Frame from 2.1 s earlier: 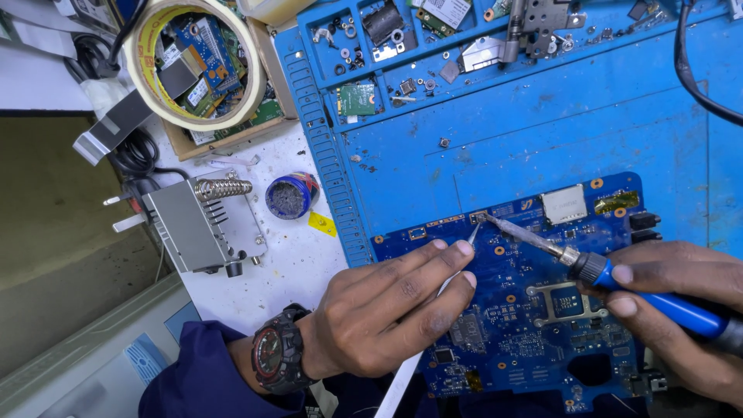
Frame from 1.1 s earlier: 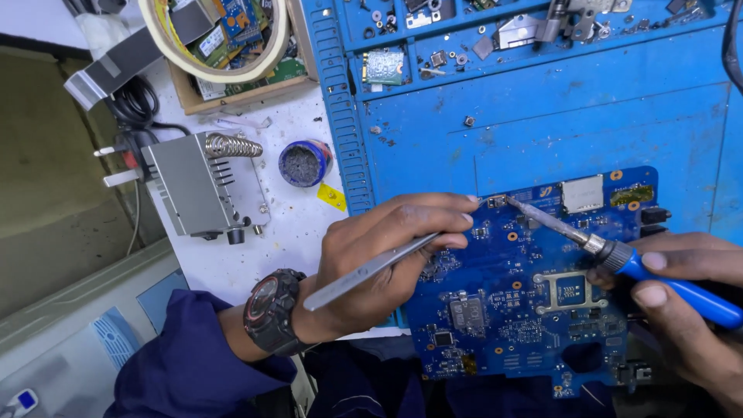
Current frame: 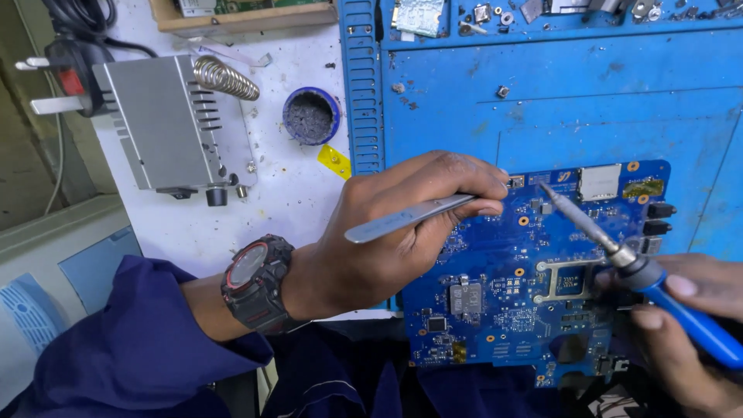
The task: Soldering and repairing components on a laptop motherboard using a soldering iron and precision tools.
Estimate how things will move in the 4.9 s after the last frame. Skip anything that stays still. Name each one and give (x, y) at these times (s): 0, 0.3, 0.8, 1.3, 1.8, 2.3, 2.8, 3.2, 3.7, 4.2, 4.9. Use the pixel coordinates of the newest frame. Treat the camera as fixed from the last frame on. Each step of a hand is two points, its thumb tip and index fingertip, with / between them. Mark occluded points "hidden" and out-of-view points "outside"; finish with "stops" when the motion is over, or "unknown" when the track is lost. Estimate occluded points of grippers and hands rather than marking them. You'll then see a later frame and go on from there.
blue-handled soldering iron: (657, 293) (625, 305) (635, 295) (615, 289) (614, 287) (608, 286) (656, 325) (648, 317) (603, 295) (602, 289) (622, 311)
metal tweezers: (424, 211) (424, 215) (440, 213) (454, 218) (450, 223) (448, 225) (431, 206) (438, 208) (446, 218) (441, 224) (441, 225)
left hand: (481, 210)/(497, 186) (463, 204)/(489, 192) (465, 204)/(482, 202) (409, 209)/(473, 206) (438, 191)/(466, 209) (431, 191)/(461, 211) (474, 214)/(468, 205) (469, 208)/(473, 202) (402, 209)/(454, 216) (398, 207)/(452, 216) (418, 195)/(451, 217)
right hand: (650, 285)/(607, 283) (619, 331)/(631, 291) (646, 317)/(657, 295) (608, 311)/(624, 286) (611, 310)/(628, 280) (606, 306)/(621, 280) (649, 357)/(664, 326) (652, 343)/(659, 325) (591, 329)/(606, 284) (591, 322)/(607, 278) (617, 339)/(634, 305)

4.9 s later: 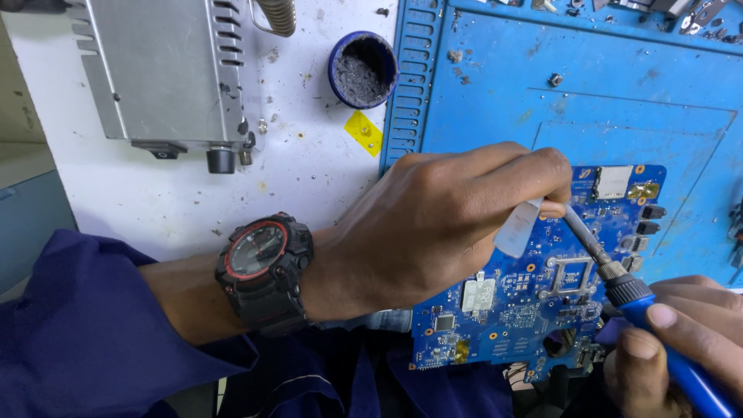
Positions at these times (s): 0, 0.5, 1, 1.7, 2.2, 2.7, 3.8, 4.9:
blue-handled soldering iron: (643, 310) (622, 294) (619, 290) (619, 291) (676, 310) outside outside outside
metal tweezers: (524, 221) (525, 222) (524, 222) (525, 223) (523, 220) (508, 235) (579, 344) (597, 399)
left hand: (488, 184)/(547, 214) (492, 185)/(547, 214) (487, 186)/(545, 215) (487, 188)/(546, 212) (481, 185)/(549, 210) (544, 209)/(559, 223) (650, 319)/(627, 294) (666, 412)/(672, 391)
right hand: (639, 336)/(655, 305) (615, 317)/(633, 285) (607, 319)/(632, 279) (610, 317)/(634, 280) (667, 312)/(679, 286) outside/(736, 259) outside outside

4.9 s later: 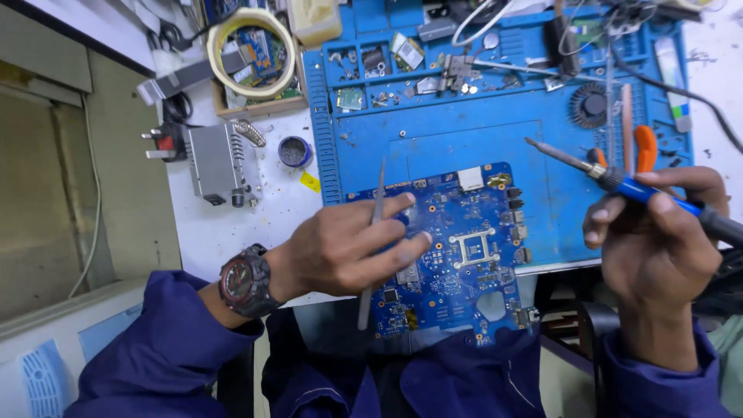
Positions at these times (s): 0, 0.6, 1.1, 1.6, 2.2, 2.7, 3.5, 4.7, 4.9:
blue-handled soldering iron: (636, 190) (733, 160) outside (742, 170) (732, 175) (706, 184) (619, 224) (520, 215) (521, 211)
metal tweezers: (373, 246) (540, 241) (534, 214) (498, 232) (384, 248) (302, 260) (274, 358) (316, 287) (317, 273)
blue laptop motherboard: (441, 253) (436, 240) (434, 247) (439, 270) (429, 258) (420, 220) (418, 251) (418, 217) (418, 206)
left hand: (411, 248)/(422, 242) (520, 301)/(545, 271) (529, 250)/(540, 233) (533, 225)/(509, 221) (308, 277)/(310, 284) (335, 241)/(334, 241) (309, 348)/(330, 286) (338, 275)/(328, 230) (343, 265)/(332, 217)
right hand: (656, 198)/(642, 183) (740, 163)/(733, 153) outside outside outside/(742, 168) (731, 188)/(716, 177) (633, 232)/(621, 221) (502, 241)/(501, 199) (504, 235)/(505, 194)

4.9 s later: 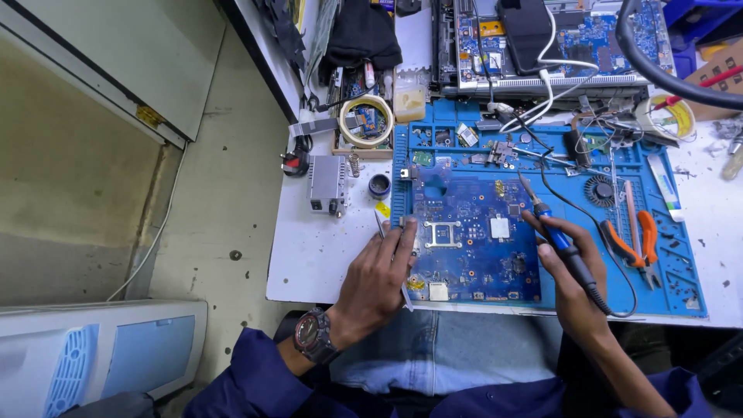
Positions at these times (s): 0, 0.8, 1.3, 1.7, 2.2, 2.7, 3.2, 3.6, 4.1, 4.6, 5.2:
blue-handled soldering iron: (554, 231) (595, 282) (586, 276) (578, 274) (579, 276) (577, 279) (577, 283) (573, 288) (572, 293) (564, 295) (562, 286)
metal tweezers: (394, 261) (427, 301) (450, 287) (449, 274) (448, 273) (452, 279) (446, 271) (451, 281) (461, 285) (452, 283) (445, 271)
left hand: (413, 259)/(414, 221) (459, 307)/(460, 283) (468, 283)/(474, 276) (463, 275)/(459, 267) (464, 272)/(454, 269) (470, 280)/(460, 279) (467, 275)/(457, 263) (468, 279)/(472, 270) (468, 286)/(485, 268) (467, 283)/(478, 275) (469, 273)/(471, 267)
right hand: (540, 246)/(542, 220) (613, 286)/(586, 277) (600, 278)/(575, 271) (593, 278)/(569, 270) (592, 281)/(570, 274) (595, 282)/(571, 277) (596, 287)/(573, 281) (593, 291)/(570, 285) (591, 298)/(569, 290) (586, 297)/(564, 285) (582, 291)/(562, 282)

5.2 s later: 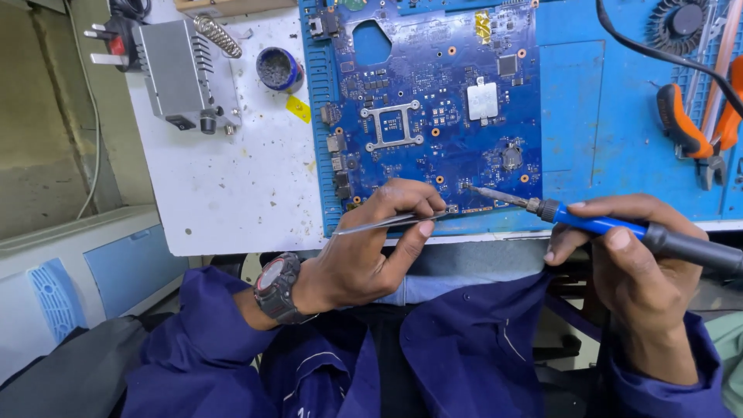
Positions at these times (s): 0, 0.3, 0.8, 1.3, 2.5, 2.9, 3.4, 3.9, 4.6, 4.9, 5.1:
blue-handled soldering iron: (575, 217) (572, 209) (572, 211) (568, 201) (579, 222) (572, 246) (564, 249) (558, 249) stops
metal tweezers: (389, 223) (391, 219) (389, 223) (399, 252) (387, 262) stops
left hand: (425, 225)/(429, 212) (427, 223)/(434, 205) (426, 227)/(430, 210) (428, 229)/(439, 223) (426, 240)/(431, 228) (427, 239)/(430, 227) (416, 230)/(431, 229) (423, 234)/(432, 227) stops
right hand: (606, 231)/(577, 207) (605, 221)/(573, 199) (605, 226)/(575, 202) (598, 216)/(570, 193) (587, 232)/(572, 211) (568, 253)/(565, 237) (555, 254)/(554, 241) (550, 255)/(550, 242) stops

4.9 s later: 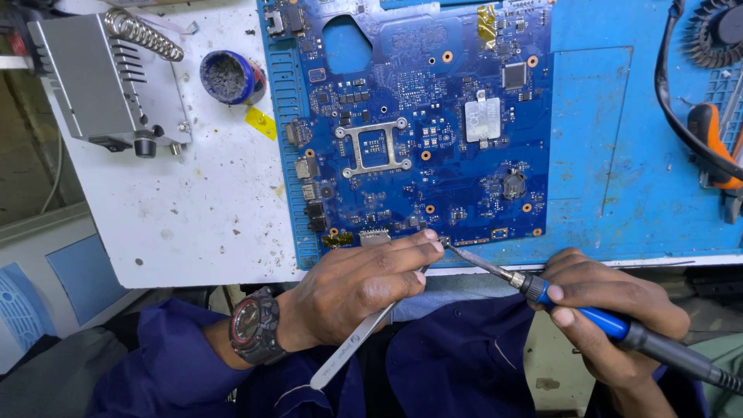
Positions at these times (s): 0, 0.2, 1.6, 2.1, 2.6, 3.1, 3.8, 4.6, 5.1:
blue-handled soldering iron: (561, 302) (561, 301) (564, 303) (563, 303) (564, 304) (565, 306) (565, 304) (567, 304) (596, 325)
metal tweezers: (367, 326) (367, 326) (367, 325) (360, 332) (351, 326) (353, 319) (353, 318) (340, 310) (317, 332)
left hand: (409, 289)/(418, 285) (412, 289)/(418, 285) (414, 288)/(415, 287) (412, 288)/(412, 292) (408, 295)/(410, 284) (403, 295)/(407, 288) (409, 294)/(410, 286) (396, 301)/(400, 288) (382, 330)/(386, 307)
right hand: (552, 307)/(550, 290) (555, 306)/(551, 291) (556, 310)/(554, 293) (554, 310)/(553, 295) (555, 311)/(554, 296) (557, 312)/(555, 294) (555, 312)/(553, 293) (556, 312)/(554, 295) (576, 327)/(574, 309)

